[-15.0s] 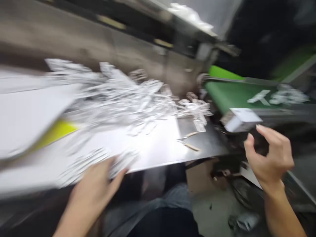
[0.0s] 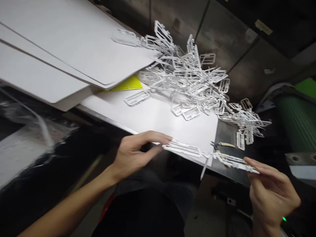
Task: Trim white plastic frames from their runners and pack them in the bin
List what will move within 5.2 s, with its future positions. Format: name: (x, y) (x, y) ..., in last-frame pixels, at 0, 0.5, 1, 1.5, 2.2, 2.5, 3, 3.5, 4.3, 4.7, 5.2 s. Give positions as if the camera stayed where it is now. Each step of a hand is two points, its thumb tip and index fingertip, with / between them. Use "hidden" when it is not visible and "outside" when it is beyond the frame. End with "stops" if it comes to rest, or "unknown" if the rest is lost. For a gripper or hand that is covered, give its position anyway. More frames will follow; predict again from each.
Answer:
cutting pliers with beige handles: (222, 150) (222, 150) (221, 155) (221, 169) (223, 169) (216, 165) (209, 159) (212, 125) (226, 166) (222, 165) (219, 161)
white plastic frame: (182, 148) (185, 153) (175, 143) (193, 145) (204, 152) (198, 150) (174, 139) (156, 128) (159, 127) stops
white plastic frame: (237, 163) (237, 155) (226, 136) (241, 141) (246, 150) (237, 146) (212, 128) (201, 126) (192, 145) (192, 149) (192, 149)
white plastic runner: (209, 156) (211, 152) (203, 139) (216, 142) (222, 149) (216, 147) (201, 135) (206, 135) (218, 136) (218, 142) (217, 143)
left hand: (163, 145)/(168, 145) (180, 162)/(174, 148) (172, 155)/(166, 137) (185, 155)/(184, 142) (193, 161)/(195, 148) (189, 161)/(191, 147) (172, 145)/(171, 132) (174, 144)/(176, 132) (191, 152)/(194, 135) (189, 154)/(195, 138) (188, 154)/(193, 138)
right hand: (247, 168)/(256, 172) (241, 159)/(253, 151) (226, 164)/(222, 149) (217, 172)/(215, 171) (218, 171)/(215, 171) (213, 166)/(211, 171) (205, 159)/(207, 168) (199, 124)/(210, 126) (219, 170)/(217, 167) (214, 167)/(213, 165) (210, 163)/(211, 169)

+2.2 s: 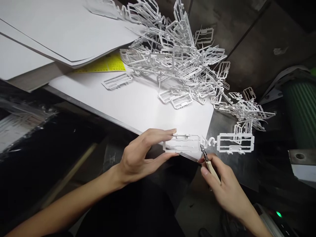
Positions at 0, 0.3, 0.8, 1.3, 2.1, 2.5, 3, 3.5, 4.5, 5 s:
cutting pliers with beige handles: (209, 165) (202, 160) (192, 152) (198, 112) (209, 161) (205, 160) (202, 155) (204, 153) (213, 155) (213, 155)
white plastic frame: (182, 144) (175, 141) (150, 126) (123, 112) (127, 110) stops
white plastic frame: (236, 143) (225, 138) (202, 118) (189, 115) (172, 134) (172, 139) (172, 140) (162, 130) hidden hidden
white plastic runner: (209, 142) (202, 139) (192, 126) (197, 126) (208, 127) (207, 133) (205, 134) (204, 132) hidden hidden
left hand: (173, 154)/(172, 138) (168, 153)/(166, 137) (150, 135)/(148, 118) (151, 132)/(151, 118) (167, 142)/(170, 121) (165, 144)/(171, 125) (164, 145)/(170, 126) (156, 137)/(159, 119) unknown
right hand: (203, 166)/(200, 166) (197, 160)/(195, 166) (188, 152)/(192, 162) (185, 111)/(198, 114) (200, 166)/(201, 161) (194, 161)/(197, 159) (191, 157)/(195, 163) (193, 155)/(198, 154) unknown

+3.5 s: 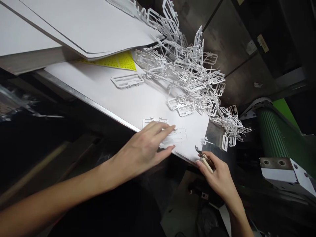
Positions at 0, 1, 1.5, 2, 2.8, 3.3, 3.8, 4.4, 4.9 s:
white plastic frame: (173, 137) hidden hidden (142, 109) stops
white plastic frame: hidden hidden hidden hidden (190, 128) (187, 152) (186, 142) (179, 140) (188, 140)
white plastic frame with runner: hidden hidden hidden (236, 121) (239, 161) (240, 177) (230, 166) (226, 166) (228, 166)

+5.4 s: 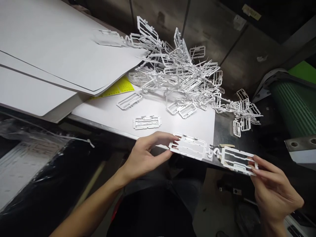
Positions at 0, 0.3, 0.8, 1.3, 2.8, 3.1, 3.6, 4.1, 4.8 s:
cutting pliers with beige handles: (222, 151) (222, 151) (222, 151) (219, 153) (211, 165) (211, 164) (208, 158) (208, 157) (207, 152)
white plastic frame: (188, 147) (187, 146) (185, 150) (179, 145) (179, 154) (180, 155) (182, 153) (182, 153) (181, 146)
white plastic frame with runner: (239, 161) (240, 160) (232, 158) (214, 133) (223, 135) (224, 137) (224, 133) (225, 133) (201, 133)
left hand: (170, 149)/(177, 139) (170, 145)/(175, 140) (185, 158)/(185, 140) (182, 151)/(178, 140) (179, 141)/(180, 159) (181, 141)/(182, 158) (182, 142)/(180, 160) (182, 140)/(185, 152) (180, 152)/(181, 136)
right hand: (245, 167)/(252, 170) (250, 168)/(254, 170) (243, 155)/(244, 154) (219, 164)/(218, 143) (205, 168)/(201, 165) (204, 167)/(200, 166) (206, 160)/(202, 164) (207, 160)/(202, 164) (205, 154)/(207, 164)

